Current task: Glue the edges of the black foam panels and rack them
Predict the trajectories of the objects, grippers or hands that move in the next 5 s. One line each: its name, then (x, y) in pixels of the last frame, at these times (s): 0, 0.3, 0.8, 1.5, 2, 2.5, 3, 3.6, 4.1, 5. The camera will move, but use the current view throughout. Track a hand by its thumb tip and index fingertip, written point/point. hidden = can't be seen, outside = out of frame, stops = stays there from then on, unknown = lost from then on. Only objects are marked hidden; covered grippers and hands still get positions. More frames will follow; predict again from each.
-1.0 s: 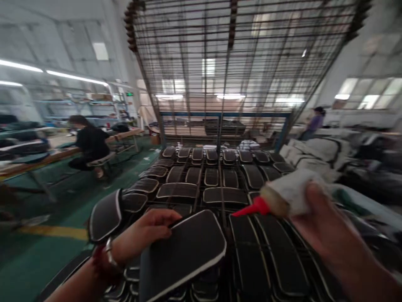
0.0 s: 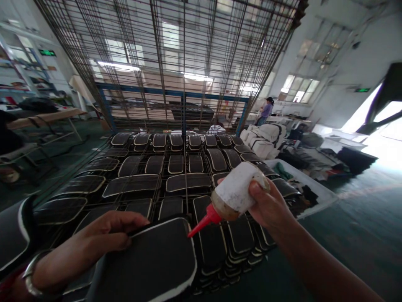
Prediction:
black foam panel with white edge: (146, 267) (145, 261) (156, 241) (158, 247) (155, 249) (151, 244) (156, 222) (168, 209) (168, 209) (165, 188)
glue bottle with red nozzle: (235, 194) (238, 201) (245, 190) (241, 205) (234, 227) (229, 248) (248, 226) (255, 235) (254, 223) (299, 191)
left hand: (135, 245)/(154, 236) (135, 239)/(150, 230) (145, 233)/(154, 219) (152, 229)/(157, 218) (153, 225)/(153, 216) (146, 217)/(148, 209) (133, 217)/(131, 209) (142, 213)/(138, 211) (145, 216)/(140, 212) (164, 202)/(159, 198)
right hand: (251, 183)/(239, 173) (256, 189)/(242, 175) (260, 180)/(252, 177) (257, 195)/(249, 190) (252, 221)/(239, 204) (252, 254)/(234, 215) (272, 231)/(255, 203) (284, 251)/(265, 212) (275, 233)/(263, 205) (319, 189)/(293, 183)

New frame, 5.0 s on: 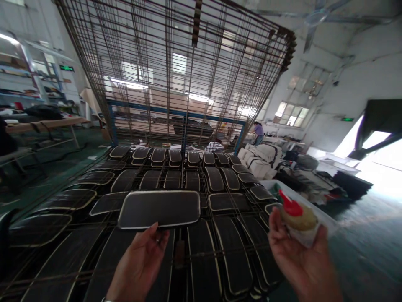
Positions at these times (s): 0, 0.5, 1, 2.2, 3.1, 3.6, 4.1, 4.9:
black foam panel with white edge: (160, 209) (190, 220) (202, 241) (173, 235) (172, 267) hidden hidden (163, 279)
glue bottle with red nozzle: (299, 221) (209, 251) (246, 258) (221, 252) (244, 215) (247, 205) (250, 205) (240, 236)
left hand: (158, 225)/(153, 221) (200, 242)/(195, 239) (148, 259)/(148, 242) (172, 248)/(172, 230) (163, 279)/(171, 252) unknown
right hand: (318, 221)/(292, 211) (230, 239)/(211, 228) (258, 228)/(238, 226) (233, 228)/(223, 230) (262, 200)/(250, 199) (264, 198)/(255, 190) (263, 197)/(256, 196) (253, 228)/(245, 217)

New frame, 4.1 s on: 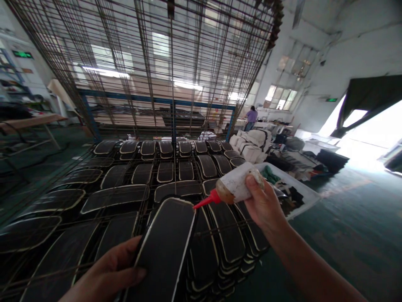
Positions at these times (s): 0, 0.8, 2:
black foam panel with white edge: hidden (158, 260) (147, 245)
glue bottle with red nozzle: (237, 185) (229, 214) (219, 261)
right hand: (248, 176)/(243, 176) (239, 204)/(234, 196) (233, 261)/(224, 229)

